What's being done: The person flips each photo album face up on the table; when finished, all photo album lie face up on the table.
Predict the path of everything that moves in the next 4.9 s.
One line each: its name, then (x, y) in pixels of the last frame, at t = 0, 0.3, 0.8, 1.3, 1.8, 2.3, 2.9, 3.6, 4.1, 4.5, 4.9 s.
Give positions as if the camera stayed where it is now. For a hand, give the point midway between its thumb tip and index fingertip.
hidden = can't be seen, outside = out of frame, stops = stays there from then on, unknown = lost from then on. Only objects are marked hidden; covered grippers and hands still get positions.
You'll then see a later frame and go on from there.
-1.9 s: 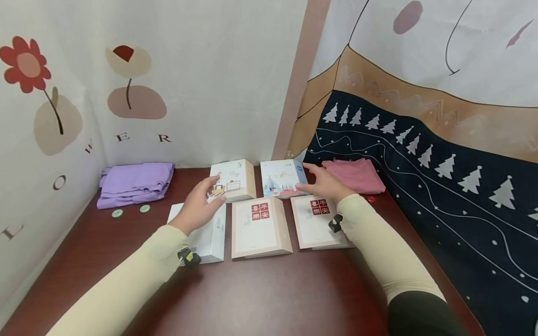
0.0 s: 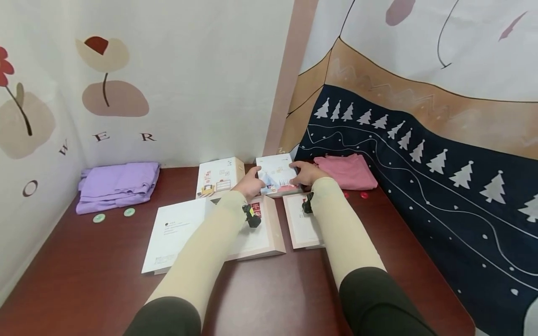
photo album with blue and pink illustration: (277, 175) (276, 174) (276, 174) (277, 173) (277, 171) (274, 169) (269, 164) (275, 163) (278, 171) (277, 174) (275, 175)
left hand: (255, 175) (256, 175) (257, 175) (258, 175) (260, 172) (258, 168) (249, 154) (256, 163) (254, 168) (251, 167) (236, 162)
right hand: (283, 174) (284, 173) (285, 173) (285, 173) (282, 169) (272, 171) (263, 159) (273, 157) (288, 167) (285, 170) (273, 163)

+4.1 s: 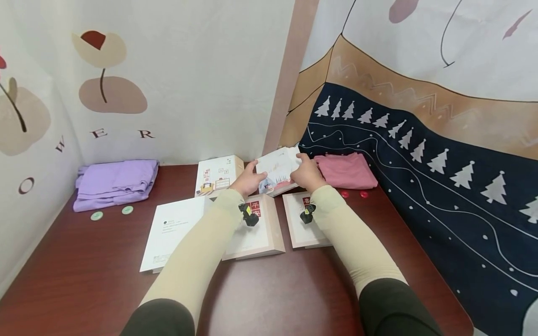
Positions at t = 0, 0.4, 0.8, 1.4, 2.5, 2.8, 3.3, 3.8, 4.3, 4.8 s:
left hand: (254, 166) (251, 165) (236, 160) (203, 164) (188, 177) (188, 178) (190, 179) (190, 179) (189, 176) (192, 173)
right hand: (289, 165) (285, 169) (273, 161) (243, 162) (222, 177) (223, 179) (223, 179) (224, 180) (224, 180) (221, 173)

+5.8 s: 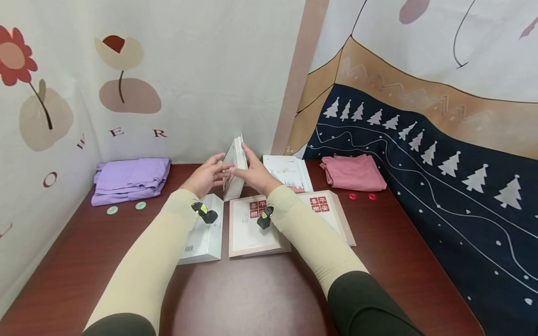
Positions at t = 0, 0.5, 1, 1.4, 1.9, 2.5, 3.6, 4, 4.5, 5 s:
photo album with yellow illustration: (234, 167) (240, 169) (235, 170) (232, 172) (226, 176) stops
white photo album with black text: (192, 229) (192, 229) (192, 229) (192, 229) (192, 229) (192, 229) (189, 229) (188, 230) (185, 227) (184, 217)
left hand: (216, 158) (209, 167) (209, 171) (202, 169) (192, 169) (171, 189) (152, 229) (152, 231) (151, 227) (153, 207)
right hand: (228, 156) (243, 164) (243, 164) (238, 170) (233, 165) (220, 182) (197, 227) (198, 227) (197, 223) (192, 223)

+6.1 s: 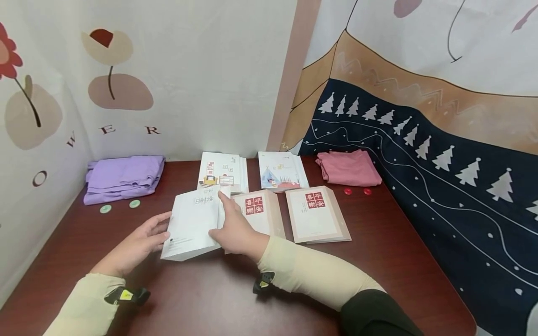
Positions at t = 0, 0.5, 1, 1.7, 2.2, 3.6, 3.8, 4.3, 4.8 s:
white photo album with black text: (196, 223) (182, 226) stops
left hand: (164, 224) (151, 222) (166, 212) (220, 225) (227, 223) (222, 202) (227, 199) (233, 209) (222, 208)
right hand: (206, 211) (196, 211) (225, 198) (261, 205) (259, 212) (252, 210) (254, 201) (270, 205) (264, 208)

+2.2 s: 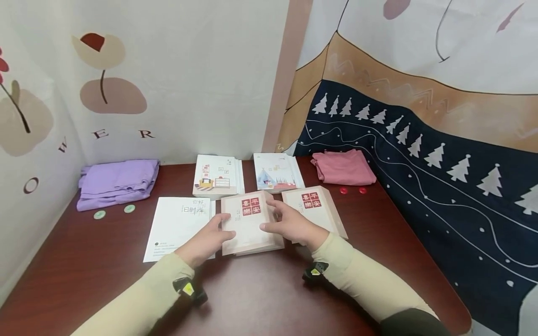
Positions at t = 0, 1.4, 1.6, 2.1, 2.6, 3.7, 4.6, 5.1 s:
left hand: (224, 225) (219, 205) (224, 201) (230, 211) (219, 210) (276, 215) (289, 212) (289, 211)
right hand: (255, 213) (249, 211) (251, 203) (266, 206) (261, 209) (314, 202) (315, 210) (315, 211)

